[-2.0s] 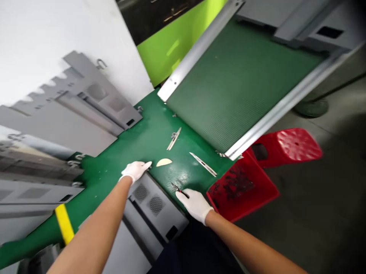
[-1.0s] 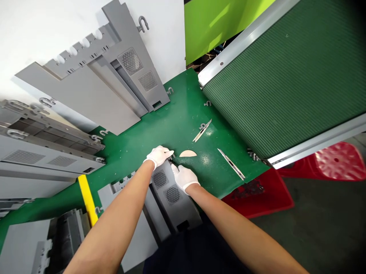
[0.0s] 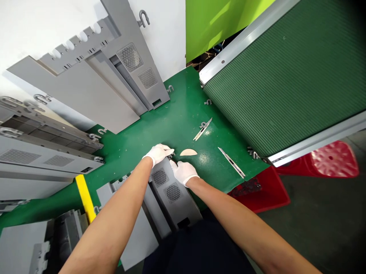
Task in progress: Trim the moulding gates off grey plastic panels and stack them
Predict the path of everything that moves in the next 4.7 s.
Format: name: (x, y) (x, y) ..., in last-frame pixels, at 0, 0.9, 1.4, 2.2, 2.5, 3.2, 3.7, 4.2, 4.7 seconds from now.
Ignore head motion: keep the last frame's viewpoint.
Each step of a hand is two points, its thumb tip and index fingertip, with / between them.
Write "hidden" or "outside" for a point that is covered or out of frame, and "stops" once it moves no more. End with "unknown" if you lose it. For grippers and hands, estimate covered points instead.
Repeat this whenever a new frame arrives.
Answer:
grey plastic panel with vents: (150, 215) (164, 197) (161, 204) (157, 216) (160, 213) (162, 209) stops
side cutters with red and black handles: (173, 159) (235, 202) (237, 195) (205, 187) (205, 185) (204, 184) (204, 184) (202, 182) (200, 181)
left hand: (174, 151)/(172, 154) (176, 205)/(179, 193) unknown
right hand: (171, 161)/(177, 169) (239, 205)/(235, 219) (237, 196)/(233, 210) (207, 190)/(211, 196) (206, 189)/(209, 195) (205, 188)/(210, 194) (204, 188)/(208, 193) (202, 187)/(207, 191) (200, 185)/(205, 190)

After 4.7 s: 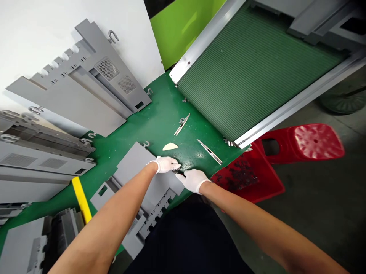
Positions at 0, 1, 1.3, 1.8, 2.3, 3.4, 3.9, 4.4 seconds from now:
grey plastic panel with vents: (143, 199) (139, 194) (139, 204) (135, 208) (134, 205) stops
side cutters with red and black handles: (179, 172) (206, 194) (191, 185) (159, 165) (159, 163) (158, 161) stops
left hand: (182, 166)/(177, 171) (152, 141)/(150, 143) (161, 151)/(155, 158) (159, 152)/(158, 156) stops
right hand: (176, 175)/(185, 181) (207, 199)/(205, 207) (193, 189)/(192, 197) (157, 166)/(163, 175) (156, 165)/(162, 172) (155, 162)/(161, 171) (151, 160)/(159, 168) (152, 160)/(162, 167)

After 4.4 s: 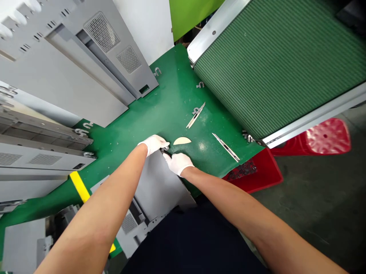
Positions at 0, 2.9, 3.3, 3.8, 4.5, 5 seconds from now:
grey plastic panel with vents: (146, 202) outside outside outside outside outside
side cutters with red and black handles: (166, 153) (191, 176) stops
slim metal utility knife: (226, 148) hidden hidden hidden (101, 185) (58, 158)
left hand: (171, 145)/(167, 148) (8, 169)/(25, 187) (8, 167)/(23, 186) (6, 168)/(18, 189) outside outside

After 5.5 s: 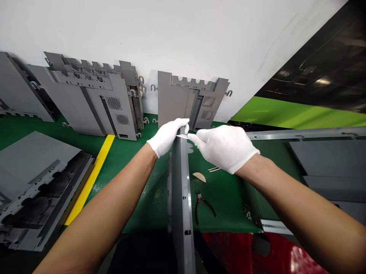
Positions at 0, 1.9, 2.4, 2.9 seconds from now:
grey plastic panel with vents: (182, 199) (187, 169) (228, 217) (184, 212)
slim metal utility knife: (188, 137) (250, 208) (236, 199) (215, 185)
left hand: (189, 119)/(187, 135) (198, 249)/(201, 255) (165, 119)/(175, 127) (142, 131)/(151, 129)
right hand: (189, 138)/(204, 144) (256, 191)/(238, 198) unknown

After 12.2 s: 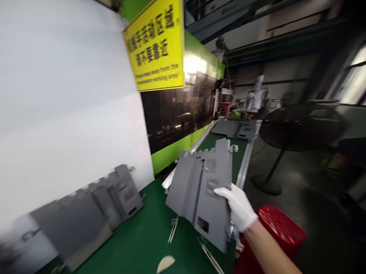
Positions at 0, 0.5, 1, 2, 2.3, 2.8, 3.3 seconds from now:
grey plastic panel with vents: (201, 190) outside outside outside outside outside outside
right hand: (215, 190)/(214, 183) outside outside outside outside outside outside

